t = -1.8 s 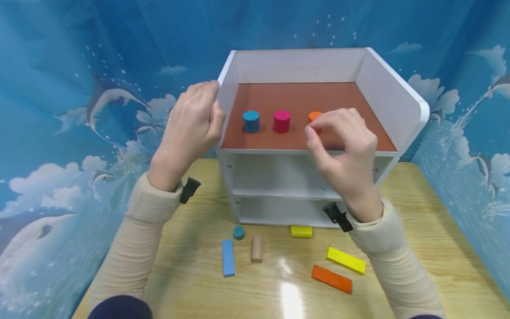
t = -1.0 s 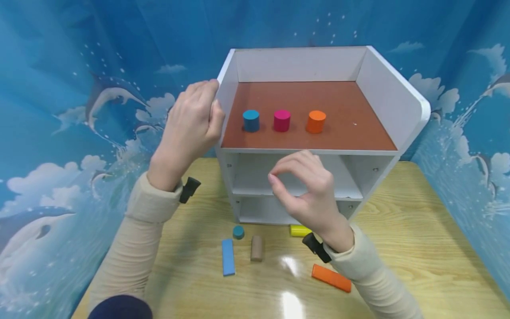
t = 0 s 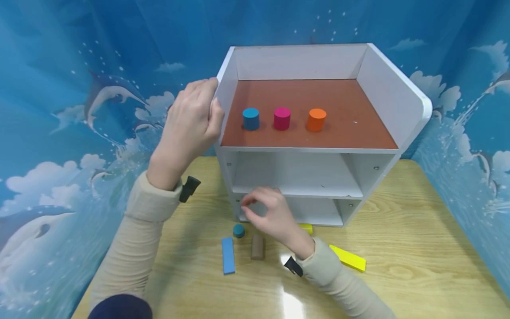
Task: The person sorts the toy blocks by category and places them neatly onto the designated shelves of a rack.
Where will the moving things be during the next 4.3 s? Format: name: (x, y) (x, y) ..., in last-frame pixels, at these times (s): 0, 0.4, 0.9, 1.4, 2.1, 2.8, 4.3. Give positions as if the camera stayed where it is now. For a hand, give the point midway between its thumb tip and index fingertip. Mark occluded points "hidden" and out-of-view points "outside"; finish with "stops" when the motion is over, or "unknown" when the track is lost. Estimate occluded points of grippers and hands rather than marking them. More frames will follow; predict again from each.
right hand: (242, 207) (237, 216) (234, 224) (234, 228) (233, 232) (233, 232) (228, 232)

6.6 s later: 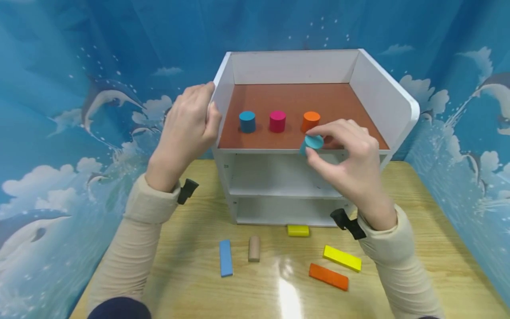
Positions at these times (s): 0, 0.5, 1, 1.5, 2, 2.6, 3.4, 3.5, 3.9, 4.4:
teal cylinder block: (312, 144) (340, 120) (345, 120) stops
right hand: (308, 141) (335, 117) (341, 114) (343, 116) (342, 114) (341, 128) (314, 179) (308, 189) (297, 206) (290, 226)

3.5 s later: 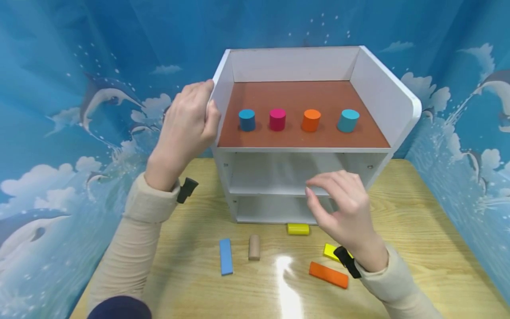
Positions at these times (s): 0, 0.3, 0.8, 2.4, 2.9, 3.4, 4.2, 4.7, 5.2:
yellow cylinder block: (298, 229) (298, 229) (298, 229) (293, 230) (290, 234) (284, 236) (274, 233) (269, 214) (264, 192)
right hand: (308, 188) (298, 205) (290, 225) (290, 230) (286, 233) (279, 239) (269, 236) (267, 217) (265, 194)

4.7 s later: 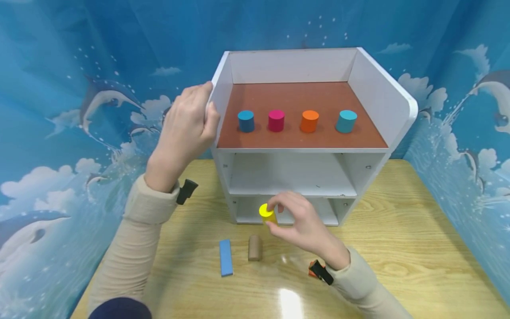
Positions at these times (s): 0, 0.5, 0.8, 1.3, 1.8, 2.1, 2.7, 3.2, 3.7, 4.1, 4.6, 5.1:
yellow cylinder block: (269, 214) (263, 192) (261, 179) (261, 171) stops
right hand: (267, 217) (264, 194) (260, 179) (260, 171) (259, 170) (259, 170) (261, 168) (259, 184) (253, 203) (252, 216) (254, 233) (250, 250)

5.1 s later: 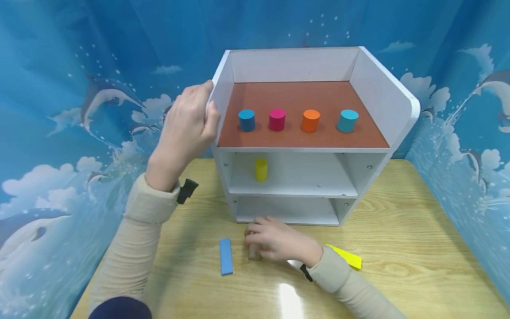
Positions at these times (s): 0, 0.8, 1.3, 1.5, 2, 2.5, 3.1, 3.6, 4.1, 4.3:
natural wood cylinder block: (254, 250) (254, 252) (254, 254) (252, 255) (249, 253) (252, 244) (257, 227) (271, 205) (293, 180) (302, 177)
right hand: (251, 249) (252, 255) (248, 256) (248, 256) (245, 256) (246, 247) (254, 230) (268, 207) (292, 181) (300, 175)

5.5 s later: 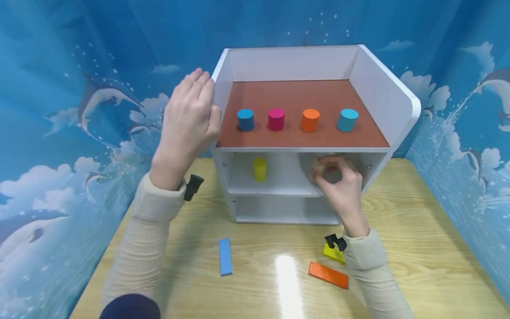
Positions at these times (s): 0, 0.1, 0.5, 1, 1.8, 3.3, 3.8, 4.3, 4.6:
right hand: (317, 167) (317, 167) (317, 167) (318, 167) (329, 180) (351, 252) (350, 263) (350, 265) (349, 267)

